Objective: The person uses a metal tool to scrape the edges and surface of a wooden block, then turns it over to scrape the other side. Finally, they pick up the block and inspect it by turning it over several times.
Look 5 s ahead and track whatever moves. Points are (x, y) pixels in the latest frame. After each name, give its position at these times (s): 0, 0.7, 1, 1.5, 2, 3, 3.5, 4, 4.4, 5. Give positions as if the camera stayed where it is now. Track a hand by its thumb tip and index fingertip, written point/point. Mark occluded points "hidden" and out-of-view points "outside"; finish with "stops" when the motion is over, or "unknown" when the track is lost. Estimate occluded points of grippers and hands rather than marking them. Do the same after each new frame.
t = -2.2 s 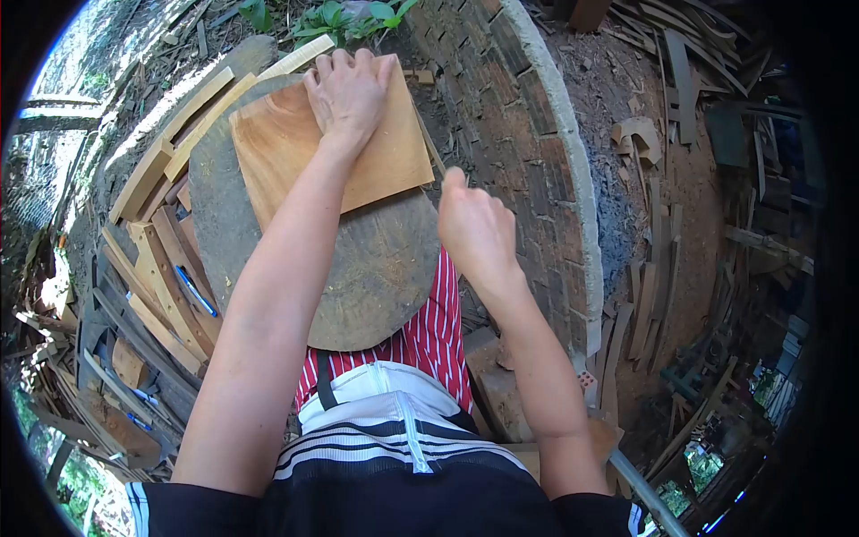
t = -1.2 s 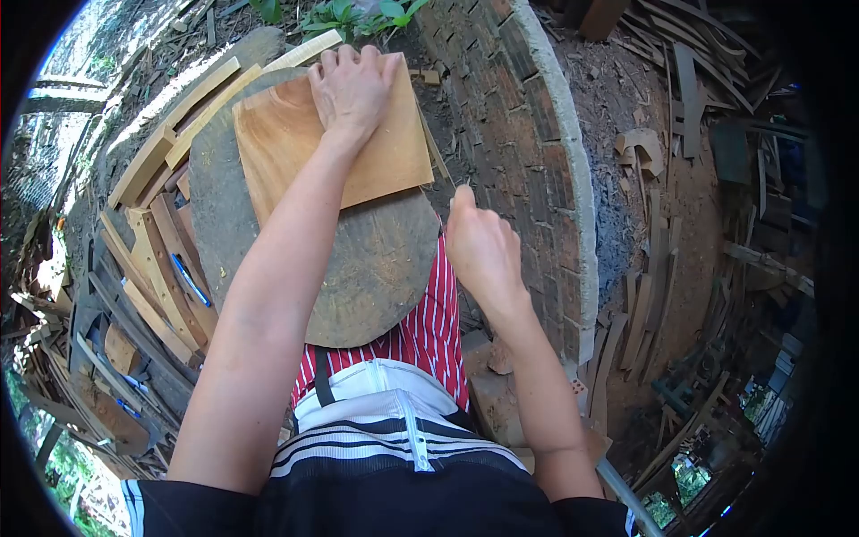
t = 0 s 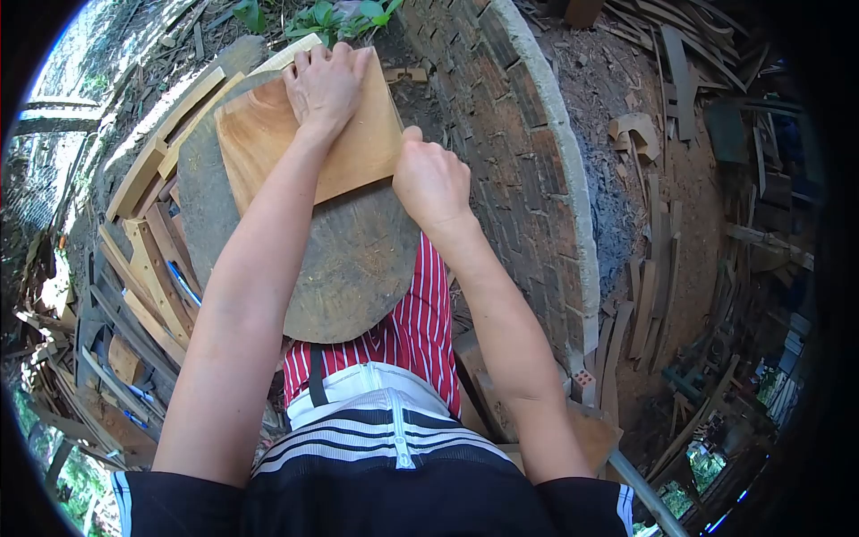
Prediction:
long metal file: (396, 113) (395, 112) (398, 119) (412, 158) (399, 124) (412, 154) (399, 104) (404, 116) (466, 155) (395, 107)
left hand: (369, 52)/(344, 51) (368, 50)/(344, 52) (371, 53)/(344, 52) (369, 51)/(345, 53) (371, 51)/(345, 48) (370, 54)/(345, 53) (368, 55)/(343, 52) (388, 61)/(367, 58) (354, 53)/(331, 56) (359, 51)/(337, 51)
right hand: (418, 159)/(423, 158) (418, 155)/(420, 153) (416, 160)/(420, 155) (433, 208)/(438, 204) (419, 172)/(425, 166) (424, 207)/(428, 200) (412, 148)/(415, 146) (416, 154)/(420, 153) (476, 189)/(478, 204) (412, 144)/(418, 148)

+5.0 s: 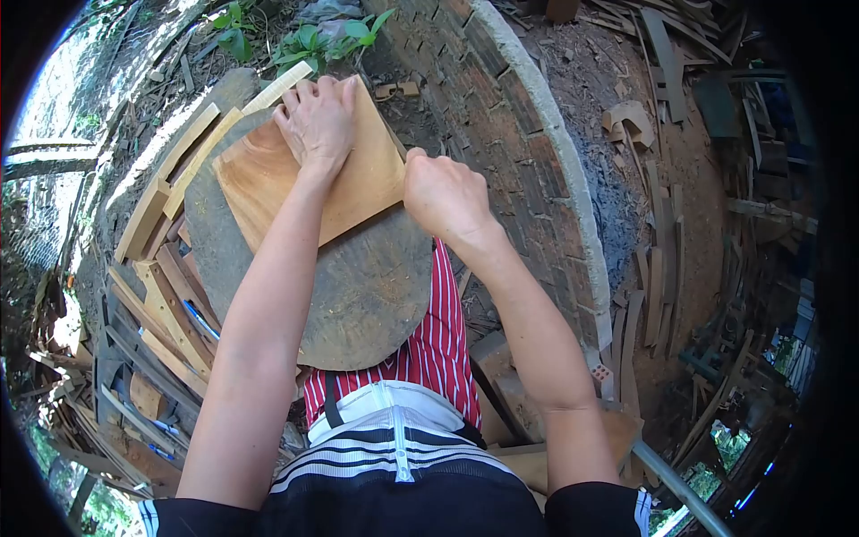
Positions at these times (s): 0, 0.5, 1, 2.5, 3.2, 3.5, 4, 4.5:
long metal file: (396, 138) (386, 127) (403, 150) (411, 170) (412, 179) (411, 175) (417, 186) (408, 163)
left hand: (353, 82)/(330, 82) (353, 80)/(331, 82) (371, 87)/(350, 87) stops
right hand: (416, 175)/(422, 176) (406, 161)/(412, 157) (418, 171)/(425, 179) (435, 216)/(440, 217) (429, 220)/(438, 224) (431, 218)/(437, 220) (439, 238)/(442, 238) (424, 204)/(429, 202)

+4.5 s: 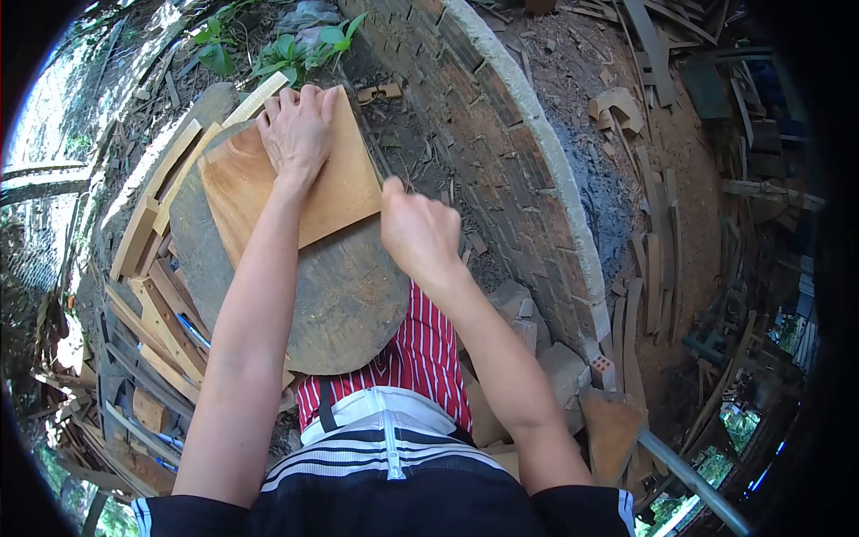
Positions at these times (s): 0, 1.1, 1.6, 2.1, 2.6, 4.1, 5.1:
long metal file: (376, 164) (372, 152) (368, 146) (389, 188) (401, 154) (381, 168) (482, 248)
left hand: (334, 92)/(316, 93) (343, 94)/(323, 98) (339, 91)/(319, 95) (346, 98)/(328, 99) (349, 89)/(330, 91) (346, 91)/(327, 93) (284, 260)/(253, 216)
right hand: (395, 204)/(400, 201) (388, 185)/(395, 185) (388, 183)/(395, 182) (414, 234)/(420, 230) (424, 195)/(438, 203) (398, 202)/(401, 201) (482, 278)/(487, 283)

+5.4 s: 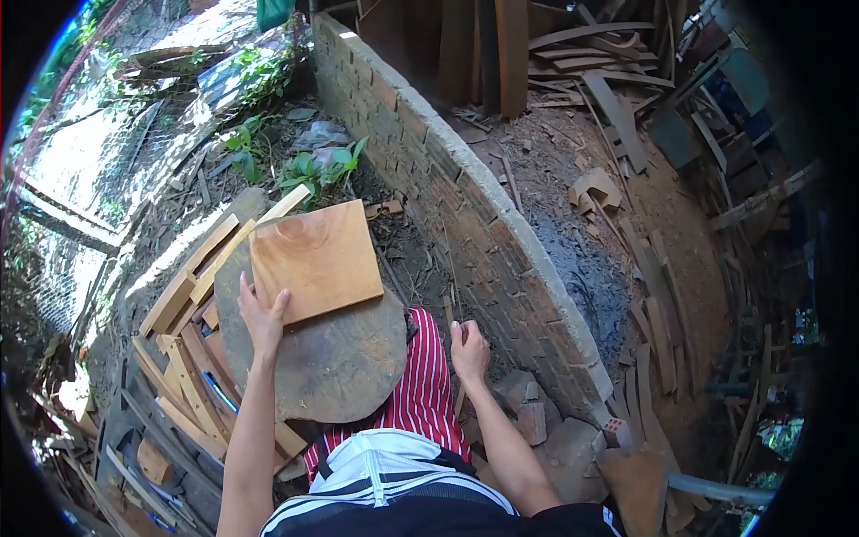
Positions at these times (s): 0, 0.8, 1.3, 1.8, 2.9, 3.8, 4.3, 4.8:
square wooden block: (315, 263) (305, 236) (304, 298) (295, 289) (297, 293) (283, 294) (301, 297) (307, 317)
long metal file: (455, 303) (381, 120) (422, 231) (372, 246) (436, 268) (205, 355) (218, 356) (171, 359)
left hand: (282, 289)/(245, 272) (272, 294)/(251, 276) (275, 350)/(285, 321) (338, 330)/(313, 284) (255, 264)/(254, 246) (224, 336)/(237, 325) (235, 369)/(235, 365) (224, 346)/(208, 330)
right hand: (455, 323)/(461, 332) (381, 206)/(377, 196) (434, 275)/(428, 279) (405, 281)/(403, 282) (456, 303)/(450, 305) (298, 344)/(302, 325) (343, 271)/(363, 253) (360, 290)/(367, 287)

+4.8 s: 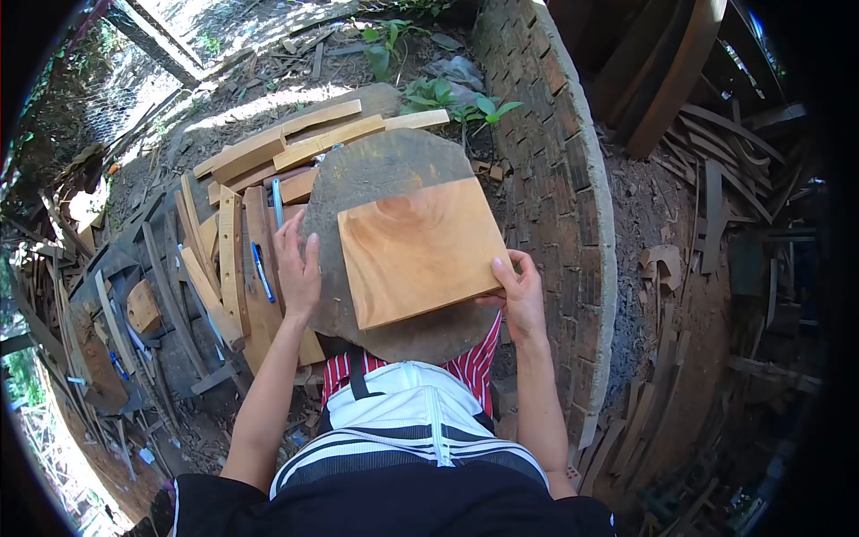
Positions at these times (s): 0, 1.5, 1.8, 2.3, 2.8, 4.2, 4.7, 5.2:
square wooden block: (424, 251) (419, 281) (414, 276) (415, 272) (414, 272) (415, 314) (429, 245) (424, 256)
left hand: (314, 236)/(300, 211) (341, 284)/(369, 263) (330, 276)/(339, 243) (424, 311)/(434, 273) (425, 311)/(434, 273) (346, 304)/(361, 298) (349, 266)/(348, 247) (347, 262)/(345, 241)
right hand: (498, 257)/(498, 255) (492, 305)/(492, 261) (479, 286)/(494, 251) (494, 291)/(509, 267) (489, 275)/(496, 253) (461, 324)/(488, 287) (473, 262)/(477, 251) (469, 295)/(463, 286)

